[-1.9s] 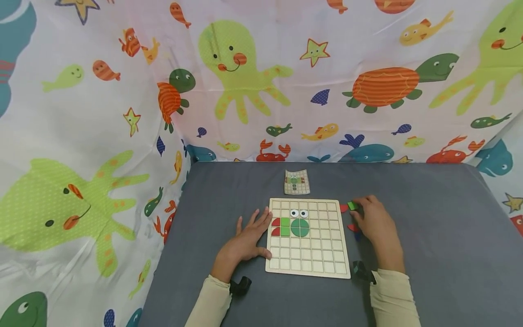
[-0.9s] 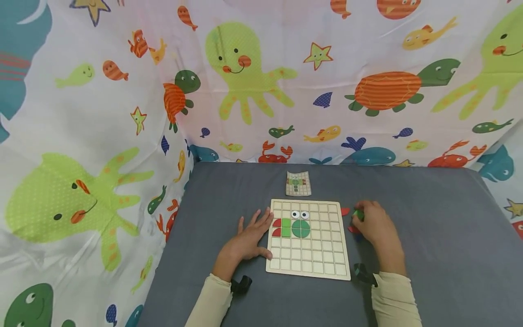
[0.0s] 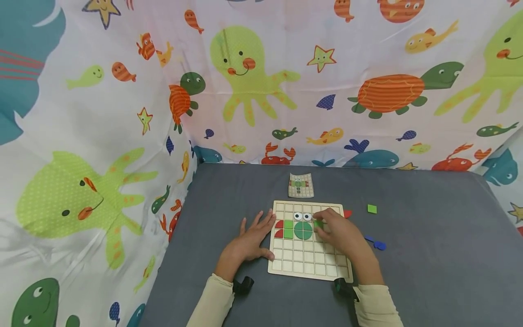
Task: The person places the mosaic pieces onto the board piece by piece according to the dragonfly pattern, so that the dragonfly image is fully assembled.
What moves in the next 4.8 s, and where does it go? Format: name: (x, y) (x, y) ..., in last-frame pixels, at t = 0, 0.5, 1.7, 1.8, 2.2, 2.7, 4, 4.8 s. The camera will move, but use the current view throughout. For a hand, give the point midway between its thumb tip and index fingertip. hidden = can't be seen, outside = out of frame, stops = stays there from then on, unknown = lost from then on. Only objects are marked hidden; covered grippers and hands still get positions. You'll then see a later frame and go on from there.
red quarter-circle tile: (357, 231) (357, 231) (357, 231) (357, 231) hidden hidden (359, 226) (339, 224)
right hand: (315, 223) (314, 225) (314, 226) (314, 225) (339, 215) (357, 229) (357, 226) (338, 222)

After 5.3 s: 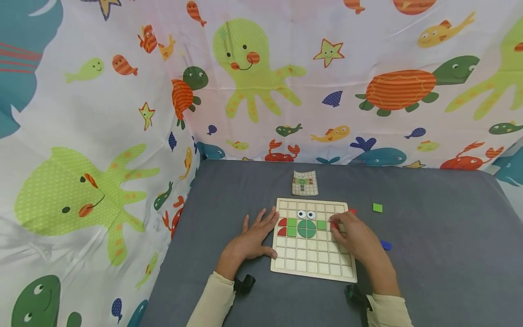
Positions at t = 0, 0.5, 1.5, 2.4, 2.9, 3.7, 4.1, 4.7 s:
light green square tile: (378, 208) (378, 208) (378, 208) (378, 208) (376, 208) (376, 207) (374, 208) (362, 208)
right hand: (332, 224) (330, 226) (328, 226) (360, 213) (376, 209) (378, 208) (376, 210) (365, 209)

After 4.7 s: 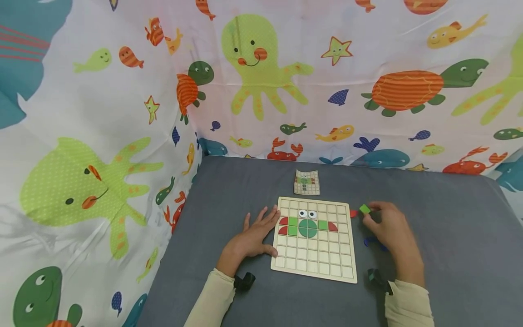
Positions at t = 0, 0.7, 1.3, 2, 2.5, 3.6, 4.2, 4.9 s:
light green square tile: (364, 209) (328, 228) (323, 235) stops
right hand: (367, 210) (331, 229) (325, 238) (325, 238) (325, 238) (357, 214) stops

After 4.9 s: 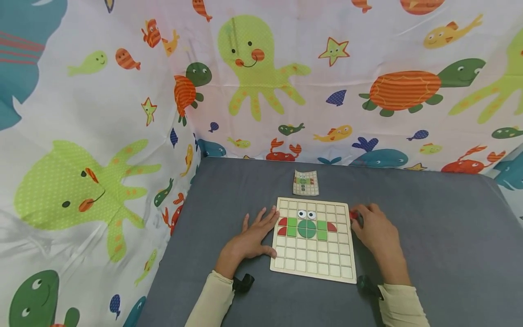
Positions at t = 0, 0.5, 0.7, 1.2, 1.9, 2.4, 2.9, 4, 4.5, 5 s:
red quarter-circle tile: (353, 214) (354, 218) (358, 220) (358, 220) (336, 232) (332, 236) stops
right hand: (353, 216) (353, 219) (356, 221) (356, 220) (340, 234) (335, 236) (337, 238) (337, 239) (366, 237) (386, 241)

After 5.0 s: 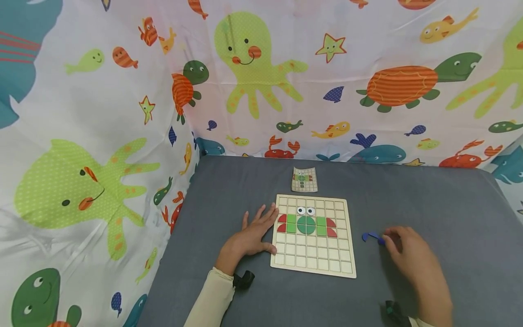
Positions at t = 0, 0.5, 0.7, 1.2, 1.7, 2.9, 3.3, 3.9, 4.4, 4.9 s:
blue semicircle tile: (386, 243) (385, 243) (385, 242) (384, 242) (383, 241) (333, 233) (307, 238) stops
right hand: (384, 236) (382, 241) (382, 241) (381, 241) (381, 240) (333, 234) (307, 240) (303, 242) stops

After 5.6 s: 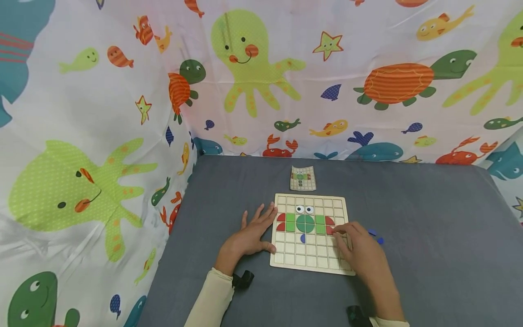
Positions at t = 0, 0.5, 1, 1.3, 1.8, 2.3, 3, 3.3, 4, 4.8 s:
blue semicircle tile: (381, 241) (380, 241) (380, 242) (380, 241) (379, 241) (351, 237) (312, 239) stops
right hand: (335, 233) (374, 233) (384, 242) (379, 241) (379, 240) (350, 237) (313, 238) stops

